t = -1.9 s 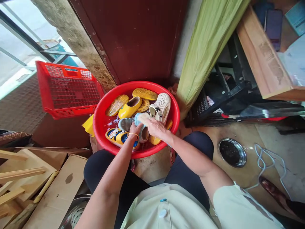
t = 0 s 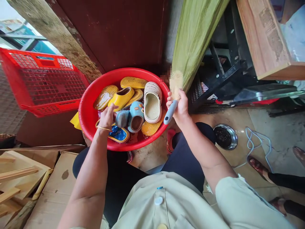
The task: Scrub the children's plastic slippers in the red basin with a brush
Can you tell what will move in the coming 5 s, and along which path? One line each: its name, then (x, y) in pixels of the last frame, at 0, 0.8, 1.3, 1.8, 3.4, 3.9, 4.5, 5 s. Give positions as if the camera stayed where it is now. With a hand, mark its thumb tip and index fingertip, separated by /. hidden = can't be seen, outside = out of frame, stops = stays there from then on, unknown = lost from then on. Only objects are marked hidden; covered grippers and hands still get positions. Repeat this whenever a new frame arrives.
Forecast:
scrub brush with blue handle: (173, 97) (153, 111) (142, 111) (146, 108) (139, 121) (146, 126) (141, 123) (153, 115)
light blue cartoon slipper: (122, 118) (117, 113) (117, 110) (134, 116) (124, 121) (119, 116) (114, 111) (103, 108)
left hand: (114, 106)/(118, 108) (108, 112)/(109, 105) (103, 110)/(106, 101) (129, 112)/(130, 110) (120, 111)/(122, 112) unknown
right hand: (177, 89)/(171, 92) (148, 101)/(150, 103) (140, 103)/(143, 102) (143, 104)/(146, 100) (132, 112)/(130, 109) (138, 121)/(131, 117) (132, 121)/(129, 120) (145, 109)/(145, 104)

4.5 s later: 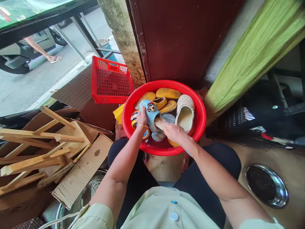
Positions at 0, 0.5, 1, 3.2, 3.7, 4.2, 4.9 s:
scrub brush with blue handle: (172, 132) (185, 128) (179, 129) (172, 129) (197, 125) (194, 126) (191, 122)
light blue cartoon slipper: (163, 127) (163, 127) (165, 125) (153, 111) (164, 111) (166, 119) (166, 120)
light blue cartoon slipper: (151, 114) (144, 110) (144, 116) stops
left hand: (144, 105)/(146, 105) (161, 118)/(158, 111) (167, 128)/(163, 117) (150, 107)/(152, 103) (162, 115)/(154, 105) (181, 144)/(175, 132) (173, 140)/(170, 119)
right hand: (165, 128)/(161, 126) (179, 121)/(179, 116) (173, 127)/(169, 120) (164, 123)/(160, 120) (191, 120)/(190, 114) (189, 119)/(189, 113) (186, 121)/(184, 114)

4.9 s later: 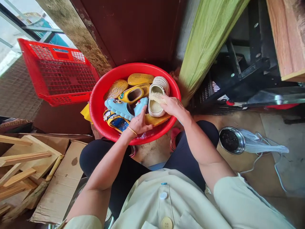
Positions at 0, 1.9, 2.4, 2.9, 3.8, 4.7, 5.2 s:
scrub brush with blue handle: (166, 104) (151, 106) (151, 107) (153, 111) (153, 110) (143, 116) (146, 109)
light blue cartoon slipper: (141, 107) (148, 125) stops
light blue cartoon slipper: (119, 109) (119, 109) (119, 109) (119, 109) (122, 109) (101, 121) (101, 128)
yellow slipper with green insole: (156, 120) (129, 107) (115, 108) (138, 116) stops
left hand: (153, 126)/(146, 106) (130, 99)/(138, 99) (118, 96)/(127, 97) (140, 106)/(139, 100) (125, 112)/(115, 105) (101, 98)/(106, 94) (124, 106)/(123, 95)
right hand: (161, 104)/(159, 97) (146, 100)/(147, 91) (148, 101)/(145, 92) (145, 108)/(144, 99) (146, 111)/(144, 102) (146, 118)/(139, 112) (137, 112)/(141, 99)

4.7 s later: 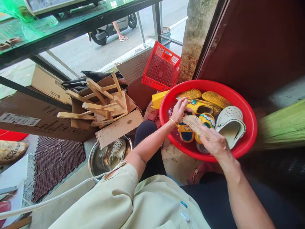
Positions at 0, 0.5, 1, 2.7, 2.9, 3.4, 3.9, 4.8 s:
scrub brush with blue handle: (203, 132) (210, 129) (229, 125) (231, 143) (228, 135) (216, 130) (208, 130) (209, 126)
light blue cartoon slipper: (172, 114) (172, 119) (172, 119) (172, 119) (172, 119) (186, 130) (183, 123) (211, 110)
yellow slipper with blue insole: (186, 130) (186, 130) (206, 125) (199, 106) (212, 126) (206, 125) (206, 125) hidden
left hand: (187, 100)/(188, 98) (205, 117)/(204, 107) (196, 109)/(199, 112) (193, 103)/(196, 104) (205, 114)/(206, 117) (183, 126)/(181, 116) (174, 118)/(178, 110) (200, 111)/(197, 100)
right hand: (205, 136)/(202, 127) (201, 126)/(210, 117) (226, 120)/(228, 116) (226, 134)/(226, 126) (227, 129)/(230, 119) (210, 126)/(210, 119) (203, 128)/(205, 119) (202, 125)/(214, 111)

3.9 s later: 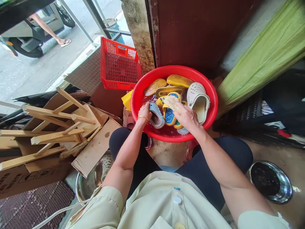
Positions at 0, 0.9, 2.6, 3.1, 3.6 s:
light blue cartoon slipper: (155, 115) (166, 95) (168, 94) hidden hidden
left hand: (149, 113)/(150, 103) (166, 97)/(161, 87) (161, 94)/(168, 94) unknown
right hand: (175, 112)/(175, 103) (171, 111)/(178, 94) (172, 107)/(169, 101) (174, 112)/(170, 105) (179, 115)/(173, 107)

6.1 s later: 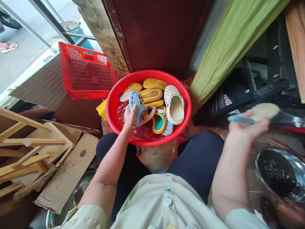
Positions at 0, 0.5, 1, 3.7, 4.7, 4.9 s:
scrub brush with blue handle: (254, 116) (170, 115) hidden (154, 129) (169, 122) (157, 120)
light blue cartoon slipper: (168, 129) (168, 129) (168, 129) (168, 129) (140, 117) (141, 111)
light blue cartoon slipper: (140, 109) (149, 112) (159, 116) (165, 119) hidden hidden
yellow slipper with blue insole: hidden hidden hidden (139, 105) (159, 121) (159, 121)
right hand: (267, 115)/(255, 103) (165, 112)/(162, 104) unknown

